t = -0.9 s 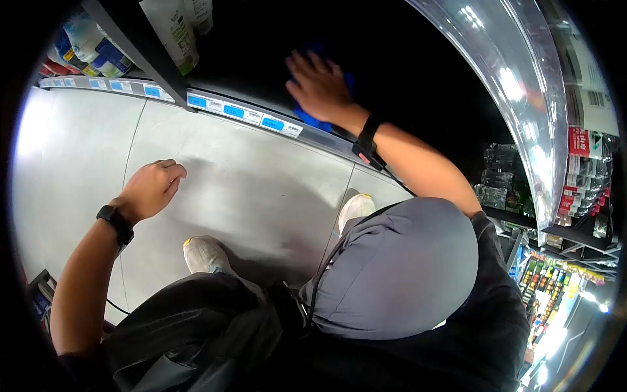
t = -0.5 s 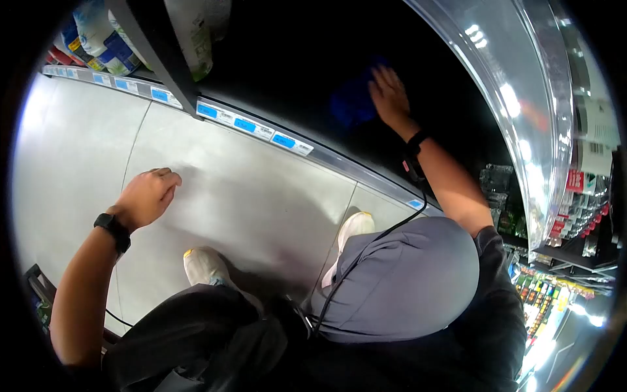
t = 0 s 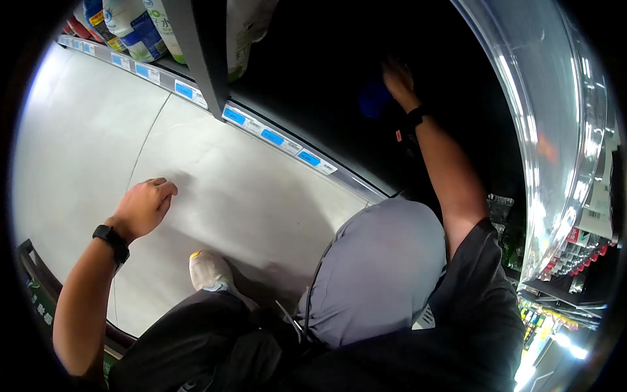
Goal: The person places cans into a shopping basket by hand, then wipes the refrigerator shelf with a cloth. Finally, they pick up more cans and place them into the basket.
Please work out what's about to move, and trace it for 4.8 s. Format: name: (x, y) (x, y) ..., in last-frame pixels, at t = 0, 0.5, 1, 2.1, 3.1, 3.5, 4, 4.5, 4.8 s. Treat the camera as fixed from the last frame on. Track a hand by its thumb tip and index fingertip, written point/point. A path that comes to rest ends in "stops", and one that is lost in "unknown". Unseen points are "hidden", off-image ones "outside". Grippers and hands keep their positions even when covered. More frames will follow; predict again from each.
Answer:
blue cleaning cloth: (377, 96) (326, 117) (317, 131) (303, 114) (344, 163) (417, 201) (458, 299) (477, 390) (510, 353)
left hand: (165, 194)/(170, 193) (173, 194)/(179, 191) (192, 185)/(197, 183) (220, 190)/(229, 184) (203, 11)/outside outside unknown
right hand: (385, 62)/(387, 52) (309, 86)/(306, 63) (320, 144)/(322, 141) (314, 124)/(314, 103) (375, 187)/(373, 168) (426, 217)/(434, 216) unknown

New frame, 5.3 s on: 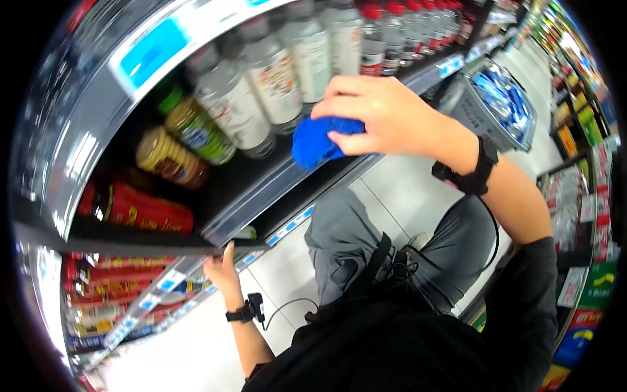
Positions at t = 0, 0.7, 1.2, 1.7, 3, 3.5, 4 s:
blue cleaning cloth: (320, 140) (211, 211) (217, 192) stops
gray shopping basket filled with cans: (493, 106) (493, 106) (493, 106) (497, 114) (501, 116) (515, 108) (513, 104)
left hand: (230, 241)/(225, 244) (231, 241)/(225, 251) (227, 238)/(222, 252) (220, 247)/(212, 263) (227, 242)/(222, 261) (270, 237)/(259, 242) (510, 99)/(505, 104)
right hand: (336, 137)/(323, 116) (207, 218)/(190, 197) (472, 128)/(472, 128) (490, 117)/(497, 122) (491, 120)/(494, 126) stops

